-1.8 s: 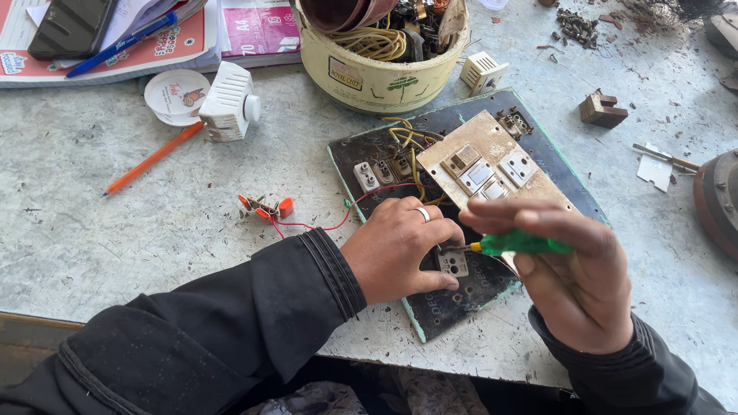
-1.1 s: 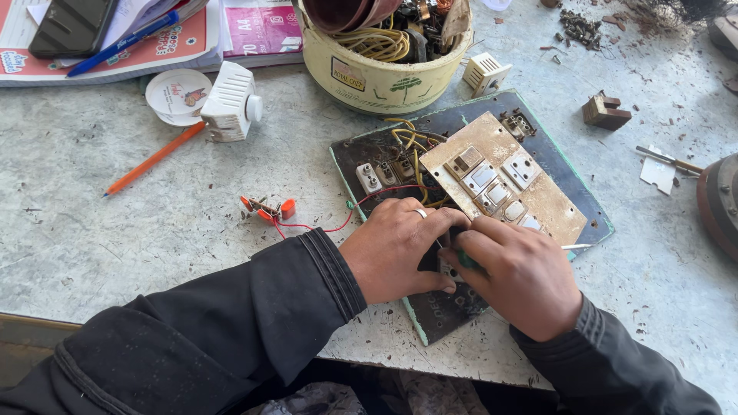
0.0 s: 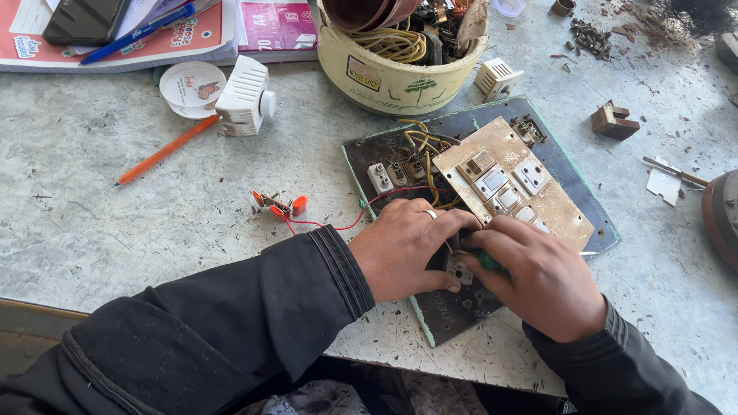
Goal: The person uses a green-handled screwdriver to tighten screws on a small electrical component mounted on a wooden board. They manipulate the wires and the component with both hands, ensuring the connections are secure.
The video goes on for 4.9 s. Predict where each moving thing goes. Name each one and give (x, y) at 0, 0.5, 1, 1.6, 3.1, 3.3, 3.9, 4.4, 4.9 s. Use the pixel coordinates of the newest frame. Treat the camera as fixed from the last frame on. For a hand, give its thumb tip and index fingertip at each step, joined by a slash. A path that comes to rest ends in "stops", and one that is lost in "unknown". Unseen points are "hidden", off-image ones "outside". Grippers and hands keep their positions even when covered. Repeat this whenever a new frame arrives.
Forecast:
green-handled screwdriver: (489, 262) (481, 265) (481, 271) (481, 275) (512, 272) (518, 264) (518, 277) (500, 284) (502, 286)
left hand: (455, 288)/(471, 221) (454, 289)/(472, 221) (454, 290)/(471, 222) (450, 289)/(471, 227) (469, 244)/(471, 237) (463, 227)/(462, 213) (441, 138)/(456, 128) (454, 272)/(451, 248) (461, 259)/(459, 243)
right hand: (472, 270)/(474, 243) (465, 276)/(466, 243) (479, 277)/(465, 246) (481, 279)/(467, 250) (481, 251)/(481, 237) (479, 247)/(486, 225) (494, 268)/(480, 245) (480, 290)/(465, 252) (460, 296)/(472, 246)

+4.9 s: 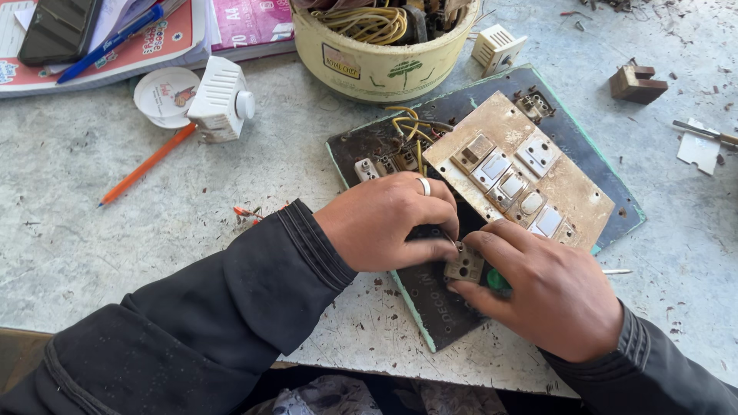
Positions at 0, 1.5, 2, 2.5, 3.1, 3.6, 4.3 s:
green-handled screwdriver: (498, 280) (531, 261) (529, 268) (534, 256) (543, 253) (537, 253) (569, 241)
small square socket block: (465, 264) (484, 241) (479, 248) (484, 232) (490, 233) (486, 237) (476, 235)
beige switch panel: (518, 179) (501, 188) (498, 194) stops
left hand: (450, 256)/(447, 237) (458, 237)/(458, 224) (467, 271)/(454, 236) (465, 243)/(452, 217) (460, 233)/(459, 218) (467, 242)/(462, 215) (461, 241)/(466, 214)
right hand: (453, 292)/(466, 238) (477, 271)/(489, 219) (483, 274)/(477, 225) (482, 261)/(486, 203) (485, 270)/(486, 209) (481, 268)/(497, 215) (523, 236)/(526, 201)

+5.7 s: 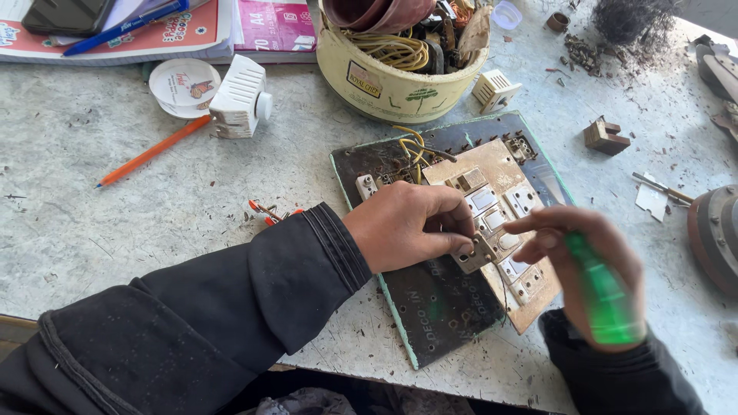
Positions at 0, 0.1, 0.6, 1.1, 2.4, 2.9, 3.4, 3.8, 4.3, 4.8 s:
green-handled screwdriver: (590, 271) (551, 264) (527, 261) (514, 262) (561, 252) (557, 276) (581, 249) (570, 204) (564, 197) (556, 197)
small square socket block: (473, 254) (474, 253) (474, 251) (482, 258) (482, 267) (471, 271) stops
left hand: (465, 250)/(466, 232) (466, 247)/(465, 231) (462, 249)/(475, 229) (468, 264)/(482, 238) (475, 260)/(469, 244) (460, 264)/(459, 249) (462, 256)/(468, 244) (463, 258)/(470, 244) stops
right hand: (542, 242)/(536, 221) (517, 250)/(515, 230) (479, 285)/(494, 242) (471, 276)/(499, 244) (521, 251)/(517, 209) (503, 255)/(510, 235) (520, 246)/(513, 236) (529, 225)/(512, 218) (527, 220)/(511, 214) (520, 221)/(507, 215)

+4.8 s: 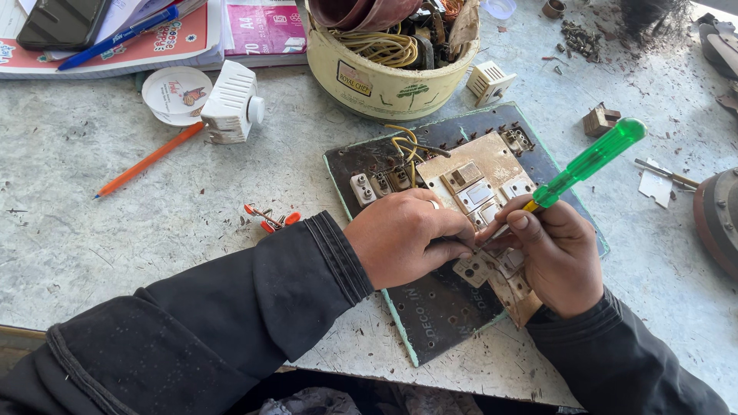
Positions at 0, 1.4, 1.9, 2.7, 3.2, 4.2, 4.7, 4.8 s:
green-handled screwdriver: (553, 190) (565, 208) (497, 260) (531, 265) (543, 267) (620, 271) (597, 284) (597, 284)
small square socket block: (473, 269) hidden hidden hidden (384, 236) (430, 245) (396, 227) (394, 225)
beige switch panel: (490, 207) (492, 225) (493, 213) (504, 221) stops
left hand: (463, 258)/(469, 242) (455, 208)/(456, 196) (450, 201)/(465, 182) (480, 246)/(486, 227) (434, 110)/(423, 96) (424, 264)/(437, 231) (395, 217)/(430, 205) (404, 235)/(416, 224)
right hand: (518, 216)/(505, 211) (538, 226)/(528, 215) (475, 247)/(480, 223) (490, 243)/(489, 232) (499, 240)/(490, 216) (587, 240)/(518, 222) (546, 247)/(493, 226) (545, 246)/(495, 225)

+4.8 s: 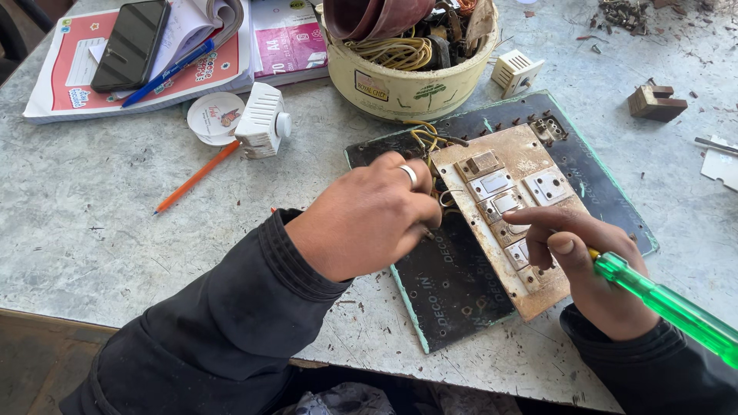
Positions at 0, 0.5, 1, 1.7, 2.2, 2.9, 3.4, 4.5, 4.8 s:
green-handled screwdriver: (628, 279) (620, 284) (609, 283) (584, 269) (582, 276) (585, 275) (549, 261) (501, 230) (497, 234)
small square socket block: (408, 226) (404, 219) (404, 219) (404, 219) (404, 219) (405, 217) (436, 221) (418, 183) (413, 179)
left hand: (415, 236)/(427, 224) (425, 128)/(418, 124) (406, 198)/(412, 182) (334, 169)/(330, 148) (346, 74)/(339, 68) (396, 236)/(407, 194) (433, 237)/(438, 197) (419, 153)/(450, 132) (425, 158)/(452, 128)
right hand: (561, 240)/(515, 219) (547, 239)/(514, 225) (530, 252)/(543, 237) (511, 255)/(511, 240) (506, 261)/(506, 245) (517, 259)/(494, 230) (520, 273)/(514, 237) (530, 245)/(501, 213) (526, 247)/(497, 220)

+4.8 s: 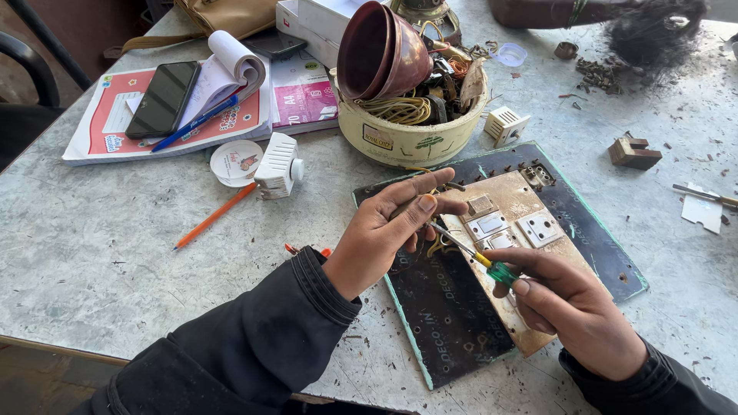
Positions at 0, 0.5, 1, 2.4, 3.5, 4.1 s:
green-handled screwdriver: (497, 271) (498, 268) (498, 273) (524, 250) (514, 269) (501, 268)
small square socket block: (417, 219) (422, 223) (421, 229) (450, 230) (438, 306) (460, 291)
left hand: (429, 201)/(452, 174) (424, 200)/(448, 175) (431, 207)/(460, 192) (422, 214)/(460, 182) (421, 333)/(445, 292) (468, 326)/(481, 277)
right hand: (524, 283)/(496, 258) (513, 288)/(496, 257) (511, 290)/(490, 258) (525, 270)/(514, 234) (518, 285)/(509, 255) (511, 314)/(497, 300)

